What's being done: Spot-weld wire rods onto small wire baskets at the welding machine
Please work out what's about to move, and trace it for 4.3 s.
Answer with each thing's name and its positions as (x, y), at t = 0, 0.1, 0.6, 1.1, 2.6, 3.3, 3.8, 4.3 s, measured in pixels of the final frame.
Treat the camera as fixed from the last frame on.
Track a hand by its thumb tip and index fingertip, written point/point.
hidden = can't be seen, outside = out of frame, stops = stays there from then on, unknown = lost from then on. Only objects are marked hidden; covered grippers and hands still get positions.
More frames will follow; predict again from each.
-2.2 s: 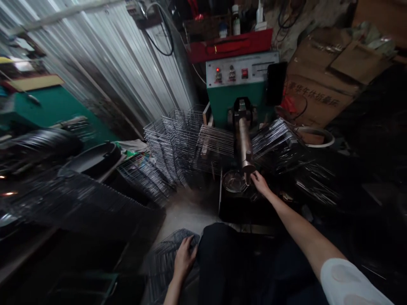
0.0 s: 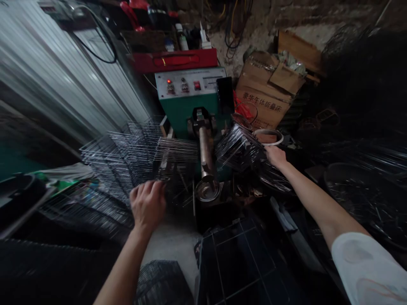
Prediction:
small wire basket: (238, 261) (238, 261) (238, 261) (246, 266) (249, 270) (250, 275) (250, 271) outside
left hand: (163, 190)/(163, 187) (157, 214)/(158, 211) (189, 268)/(189, 255) (219, 263)/(217, 252) (212, 285)/(210, 265) (217, 296)/(214, 272) (218, 291)/(214, 267) unknown
right hand: (265, 153)/(265, 151) (266, 154)/(265, 153) (267, 151)/(262, 150) (269, 173)/(264, 172) (293, 281)/(281, 258) (289, 278)/(277, 250) outside/(281, 254) outside/(289, 234)

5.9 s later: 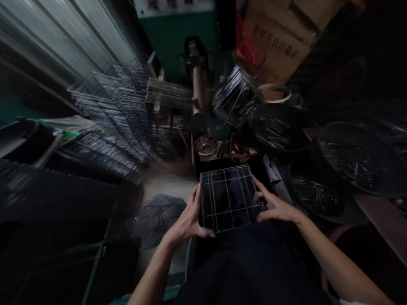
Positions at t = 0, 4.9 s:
left hand: (215, 237)/(199, 184) (194, 199)/(176, 181)
right hand: (258, 220)/(255, 177) (346, 126)/(342, 115)

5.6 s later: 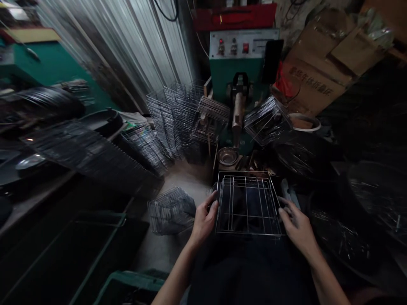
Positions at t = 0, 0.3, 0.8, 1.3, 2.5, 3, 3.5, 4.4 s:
left hand: (219, 199)/(218, 190) (218, 205)/(219, 198) (222, 205)/(222, 196) (221, 210)/(220, 200) (219, 217)/(219, 199) (219, 207)/(219, 197) (221, 209)/(220, 198) (218, 191)/(218, 173)
right hand: (280, 208)/(277, 197) (277, 213)/(274, 212) (274, 212)/(271, 201) (275, 216)/(271, 205) (272, 207)/(269, 200) (273, 208)/(270, 200) (272, 212)/(268, 206) (276, 239)/(274, 219)

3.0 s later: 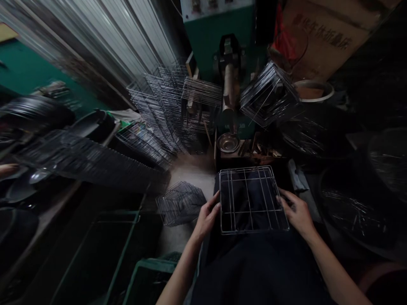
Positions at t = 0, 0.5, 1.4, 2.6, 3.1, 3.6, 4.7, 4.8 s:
small wire basket: (252, 200) (252, 202) (249, 202) (264, 191) (262, 189) (261, 190) (254, 186) (253, 187)
left hand: (221, 203)/(220, 191) (223, 204)/(222, 192) (215, 190)/(213, 169) (250, 190)/(255, 166) (248, 191)/(255, 169) (246, 193)/(254, 172) (243, 191)/(249, 169) (243, 191)/(248, 169)
right hand: (278, 198)/(275, 189) (278, 202)/(274, 195) (284, 230)/(280, 208) outside (370, 186)/(370, 186) (372, 182)/(372, 182) (356, 174)/(359, 173) (356, 175)/(358, 174)

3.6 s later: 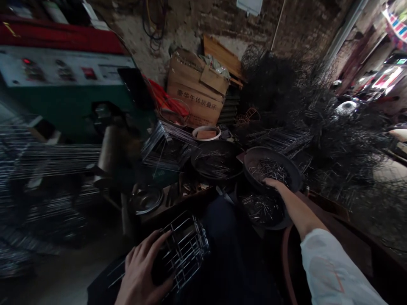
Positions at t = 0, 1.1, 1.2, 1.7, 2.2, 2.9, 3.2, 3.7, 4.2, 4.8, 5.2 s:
small wire basket: (180, 252) (171, 254) (170, 256) (167, 255) (162, 263) (133, 249) (127, 249) (127, 242) (121, 243) (114, 237) (116, 235)
bunch of short wire rods: hidden (259, 178) (259, 179) hidden hidden (177, 231) (156, 233) (153, 232) (149, 228) (143, 222) (144, 219)
left hand: (166, 270)/(166, 236) (160, 270)/(159, 236) (159, 271)/(158, 236) (161, 269)/(160, 233) (171, 273)/(165, 233) (137, 266)/(130, 232) (134, 258)/(126, 230) (130, 256)/(124, 227) (125, 251)/(122, 220) (118, 243)/(117, 213) (120, 237)/(118, 210)

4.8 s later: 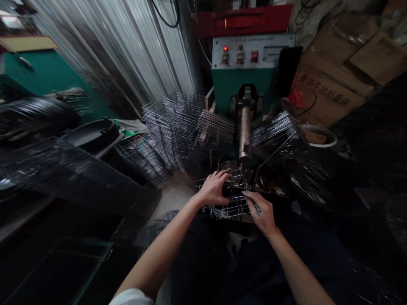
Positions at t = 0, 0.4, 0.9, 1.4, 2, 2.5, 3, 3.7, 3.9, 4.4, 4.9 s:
small wire basket: (228, 197) (229, 196) (224, 192) (227, 186) (228, 181) (230, 177) (228, 177) (236, 188) (233, 187) (245, 190) (262, 197)
bunch of short wire rods: (254, 203) (254, 200) (252, 192) (252, 188) (252, 183) (274, 202) (273, 211) (267, 223) (265, 222) (262, 221) (259, 214)
left hand: (229, 202)/(233, 179) (230, 199)/(234, 177) (230, 191)/(233, 170) (228, 185)/(235, 167) (230, 179)/(235, 161) (215, 191)/(207, 159) (212, 191)/(207, 168) (215, 205)/(210, 180) (212, 203)/(208, 178) (225, 205)/(218, 176) (247, 212)/(240, 179)
right hand: (248, 199)/(241, 194) (248, 195)/(243, 190) (246, 186)/(243, 184) (246, 184)/(244, 185) (247, 179)/(245, 181) (265, 198)/(263, 197) (265, 208)/(271, 214) (263, 229)/(251, 226) (254, 227)/(246, 228) (251, 222)/(240, 218) (260, 214)/(250, 214)

